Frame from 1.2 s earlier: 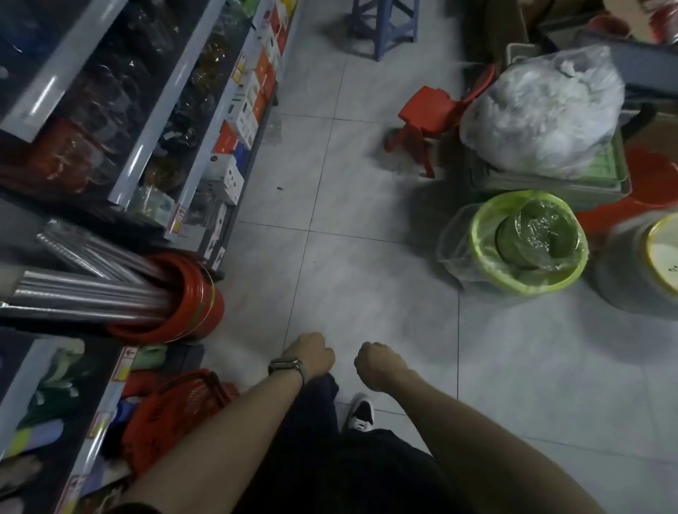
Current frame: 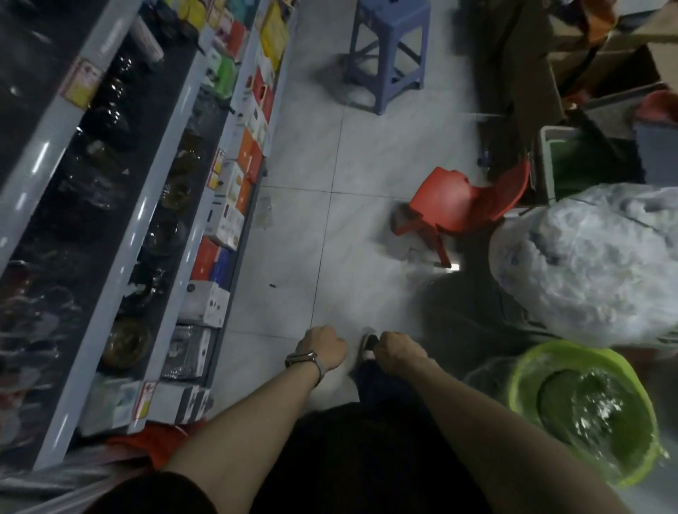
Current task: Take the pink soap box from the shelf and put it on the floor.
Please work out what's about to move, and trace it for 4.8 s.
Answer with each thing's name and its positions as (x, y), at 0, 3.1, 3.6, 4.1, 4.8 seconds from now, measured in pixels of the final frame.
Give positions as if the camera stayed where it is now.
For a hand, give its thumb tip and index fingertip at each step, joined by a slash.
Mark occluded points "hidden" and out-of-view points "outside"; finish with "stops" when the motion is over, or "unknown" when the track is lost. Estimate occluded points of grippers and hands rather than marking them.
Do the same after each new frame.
left hand: (337, 342)/(332, 354) outside outside outside (355, 49)/(359, 54)

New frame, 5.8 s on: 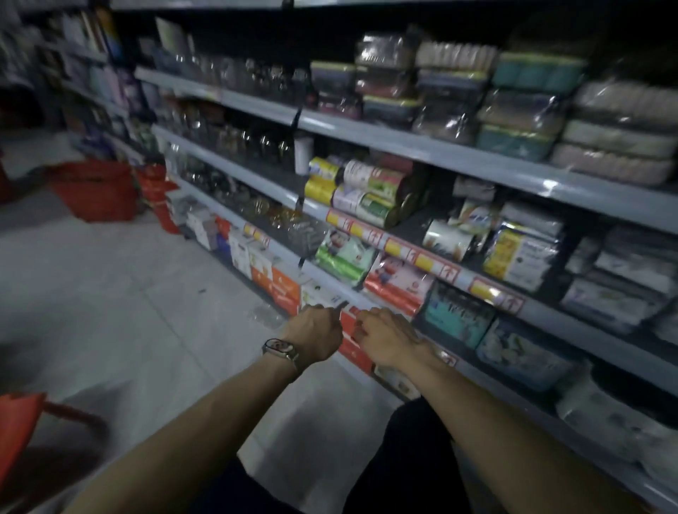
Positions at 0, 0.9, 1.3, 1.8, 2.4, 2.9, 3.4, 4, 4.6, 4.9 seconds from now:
pink ribbed oval soap box: (629, 101) (629, 101) (629, 101) (636, 103) (643, 90) (655, 99) (539, 127) (292, 221) (215, 344) (216, 386)
left hand: (334, 320)/(329, 327) (538, 142)/(521, 137) (600, 107)/(598, 77) (608, 117)/(632, 62) (629, 94)/(633, 83) (614, 85)/(624, 90) (504, 129)/(511, 126) (256, 235)/(269, 229) (192, 367)/(196, 353) (189, 400)/(198, 402)
right hand: (358, 325)/(358, 328) (580, 142)/(579, 130) (671, 118)/outside (651, 124)/outside (643, 125)/(676, 95) outside (600, 120)/(614, 103) (322, 216)/(321, 202) (241, 330)/(236, 333) (240, 368)/(234, 376)

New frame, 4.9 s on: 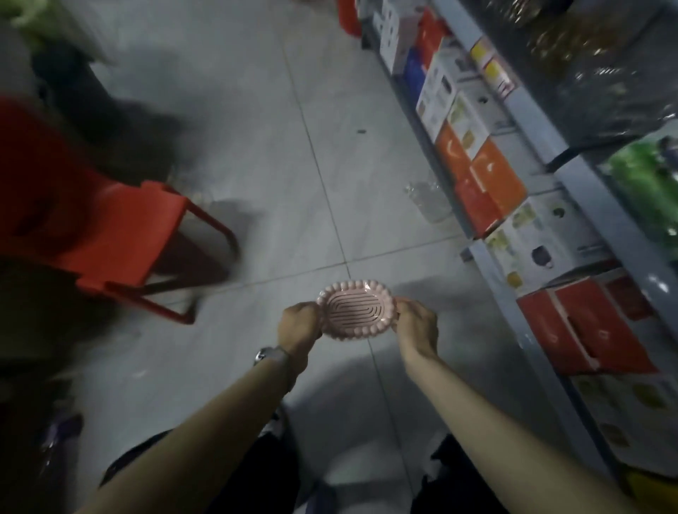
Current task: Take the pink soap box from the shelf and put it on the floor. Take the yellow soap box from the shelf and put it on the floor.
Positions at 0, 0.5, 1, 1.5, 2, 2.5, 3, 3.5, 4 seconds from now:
pink ribbed oval soap box: (356, 309) (330, 329) (320, 331) (322, 329) (326, 335) stops
left hand: (319, 315)/(329, 317) (307, 333)/(317, 331) (299, 334)/(303, 330) (300, 334)/(295, 334) (310, 320)/(316, 328) (446, 301)/(445, 279) unknown
right hand: (398, 305)/(385, 310) (356, 317)/(350, 321) (340, 328)/(337, 324) (343, 324)/(339, 327) (369, 327)/(371, 331) (500, 309)/(491, 283) unknown

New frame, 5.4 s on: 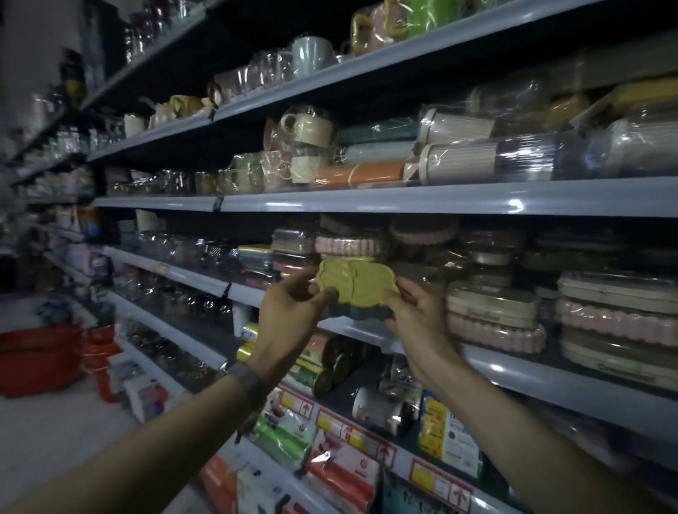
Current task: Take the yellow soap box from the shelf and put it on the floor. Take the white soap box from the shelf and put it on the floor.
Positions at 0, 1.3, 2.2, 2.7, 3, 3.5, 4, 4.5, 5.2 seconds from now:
yellow-lidded teal soap box: (356, 286) outside outside outside outside outside outside stops
left hand: (333, 291)/(328, 268) outside outside outside outside outside outside outside (247, 394)/(253, 380)
right hand: (383, 291)/(380, 278) outside outside outside outside outside outside outside (266, 391)/(278, 391)

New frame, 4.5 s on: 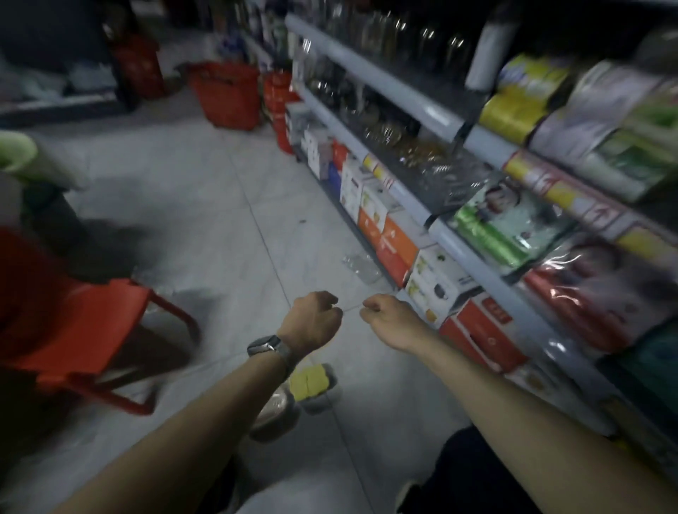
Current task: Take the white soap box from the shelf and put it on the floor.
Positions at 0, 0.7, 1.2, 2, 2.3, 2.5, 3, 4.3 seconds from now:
left hand: (333, 310)/(336, 299) outside unknown
right hand: (364, 308)/(365, 303) outside unknown

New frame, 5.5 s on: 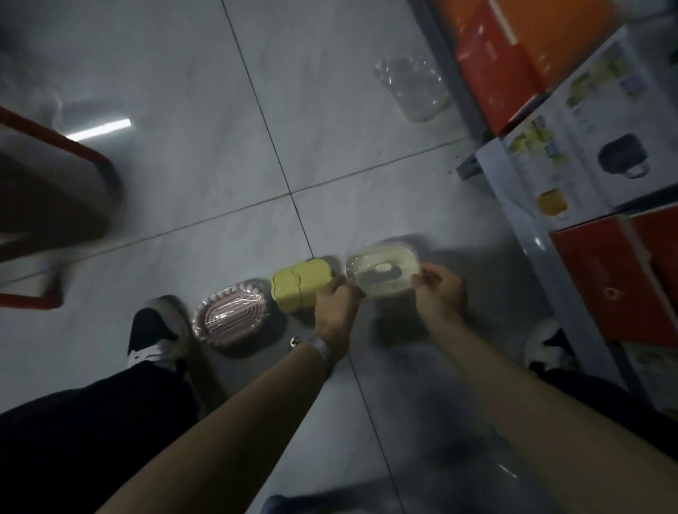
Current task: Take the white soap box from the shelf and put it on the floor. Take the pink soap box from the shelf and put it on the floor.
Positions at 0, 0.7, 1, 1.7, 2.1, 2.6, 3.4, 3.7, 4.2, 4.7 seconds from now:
white soap box: (382, 269) (377, 262) (378, 263) (397, 285) (397, 285) hidden hidden hidden hidden hidden
left hand: (357, 298)/(362, 286) (359, 297)/(356, 279) (362, 291)/(356, 270) (420, 297)/(401, 297) unknown
right hand: (416, 280)/(417, 269) (406, 279)/(405, 255) (414, 282)/(412, 268) (519, 288)/(501, 273) unknown

